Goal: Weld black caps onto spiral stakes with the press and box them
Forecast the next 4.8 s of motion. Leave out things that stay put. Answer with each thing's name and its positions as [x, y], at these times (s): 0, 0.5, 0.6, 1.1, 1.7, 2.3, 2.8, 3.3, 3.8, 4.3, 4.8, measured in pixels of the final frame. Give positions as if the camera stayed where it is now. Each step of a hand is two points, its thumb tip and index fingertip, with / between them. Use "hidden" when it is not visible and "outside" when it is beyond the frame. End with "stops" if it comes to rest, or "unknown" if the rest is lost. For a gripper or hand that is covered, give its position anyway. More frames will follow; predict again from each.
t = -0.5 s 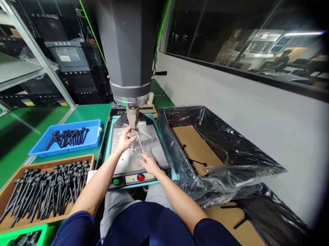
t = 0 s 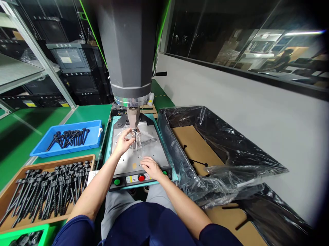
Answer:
clear plastic film: [140, 139] [137, 140] [136, 140] [133, 137] [135, 138] [136, 140] [136, 140] [134, 137] stops
left hand: [135, 138]/[131, 129] [134, 138]/[128, 129] [133, 139]/[128, 129] [127, 136]/[127, 131] [130, 143]/[137, 131] [131, 140]/[135, 133] [131, 139]/[134, 134] [117, 173]/[111, 164] [114, 182]/[110, 171] [111, 177]/[111, 171] [133, 152]/[134, 153]
right hand: [143, 165]/[138, 164] [142, 136]/[140, 134] [137, 131]/[135, 129] [133, 132]/[132, 130] [136, 134]/[134, 126] [135, 136]/[134, 128] [135, 136]/[135, 126] [166, 170]/[168, 160] [166, 173]/[168, 163] stops

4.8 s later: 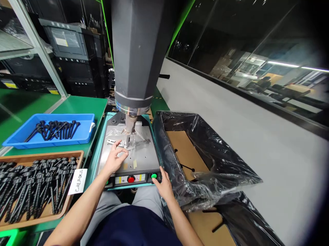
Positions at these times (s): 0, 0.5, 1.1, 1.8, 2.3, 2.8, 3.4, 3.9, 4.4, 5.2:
black spiral stake with cap: [128, 139] [128, 139] [128, 139] [131, 140] [134, 135] [144, 138] [154, 140] [153, 133] [152, 147] [135, 138]
left hand: [127, 153]/[127, 153] [131, 148]/[131, 147] [128, 148]/[126, 146] [122, 143]/[121, 132] [121, 144]/[120, 131] [121, 140]/[122, 125] [124, 137]/[123, 125] [130, 136]/[125, 125] [131, 137]/[127, 127] [132, 136]/[130, 127]
right hand: [155, 178]/[160, 167] [138, 174]/[136, 174] [139, 141]/[135, 139] [134, 130]/[133, 128] [134, 124]/[132, 130] [141, 121]/[138, 123] [157, 132]/[154, 133] [149, 127]/[153, 126] [150, 135]/[152, 133] [133, 137]/[136, 132]

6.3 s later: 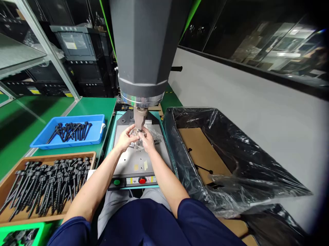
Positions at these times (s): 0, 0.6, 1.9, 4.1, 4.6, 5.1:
black spiral stake with cap: [142, 135] [142, 137] [138, 168] hidden hidden hidden
small black cap: hidden hidden hidden hidden outside [32, 230]
left hand: [140, 138]/[136, 125] [140, 138]/[136, 126] [128, 152]/[128, 145] outside outside [33, 228]/[34, 223]
right hand: [139, 132]/[140, 126] [140, 135]/[140, 126] [136, 167]/[134, 158] unknown

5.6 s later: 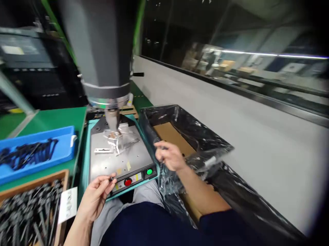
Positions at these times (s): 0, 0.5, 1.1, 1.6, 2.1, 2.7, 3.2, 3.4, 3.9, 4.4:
black spiral stake: [161, 148] [134, 182] [127, 177] [132, 173] [121, 181] [123, 141] [119, 139] [118, 144] stops
small black cap: [112, 179] [125, 174] [123, 173] [128, 161] [118, 169] [122, 138] [120, 134] stops
left hand: [110, 179]/[109, 178] [123, 178]/[122, 174] [120, 177]/[120, 172] [111, 157]/[109, 153] [114, 140]/[111, 138] [118, 141]/[112, 130] [115, 139]/[108, 127] [115, 139]/[109, 128] [120, 142]/[112, 130] [121, 141]/[117, 132]
right hand: [159, 152]/[155, 146] [126, 180]/[127, 173] [122, 177]/[123, 172] [125, 165]/[125, 159] [115, 167]/[116, 167] [123, 141]/[122, 135] [116, 135]/[116, 131] [117, 134]/[116, 132] [122, 134]/[123, 129] [124, 142]/[123, 139]

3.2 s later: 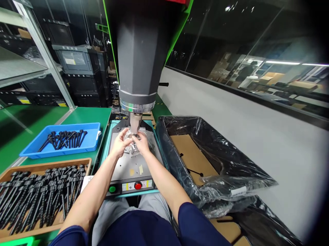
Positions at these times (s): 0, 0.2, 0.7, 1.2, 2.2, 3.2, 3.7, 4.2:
left hand: [133, 139]/[128, 128] [133, 140]/[129, 129] [136, 143]/[131, 131] [138, 142]/[135, 134] [112, 191]/[106, 178] [126, 165]/[124, 160] [135, 148]/[132, 147] [136, 147]/[134, 148]
right hand: [134, 136]/[134, 133] [135, 136]/[134, 133] [139, 137]/[141, 132] [140, 144]/[139, 141] [162, 181]/[164, 170] [162, 182]/[165, 171] [143, 173]/[141, 170] [137, 148]/[138, 143]

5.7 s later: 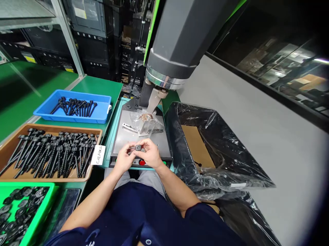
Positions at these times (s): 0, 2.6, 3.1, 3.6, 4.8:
black spiral stake: hidden hidden [192, 139] [175, 142] [142, 158]
small black cap: hidden hidden hidden [107, 154] [138, 152]

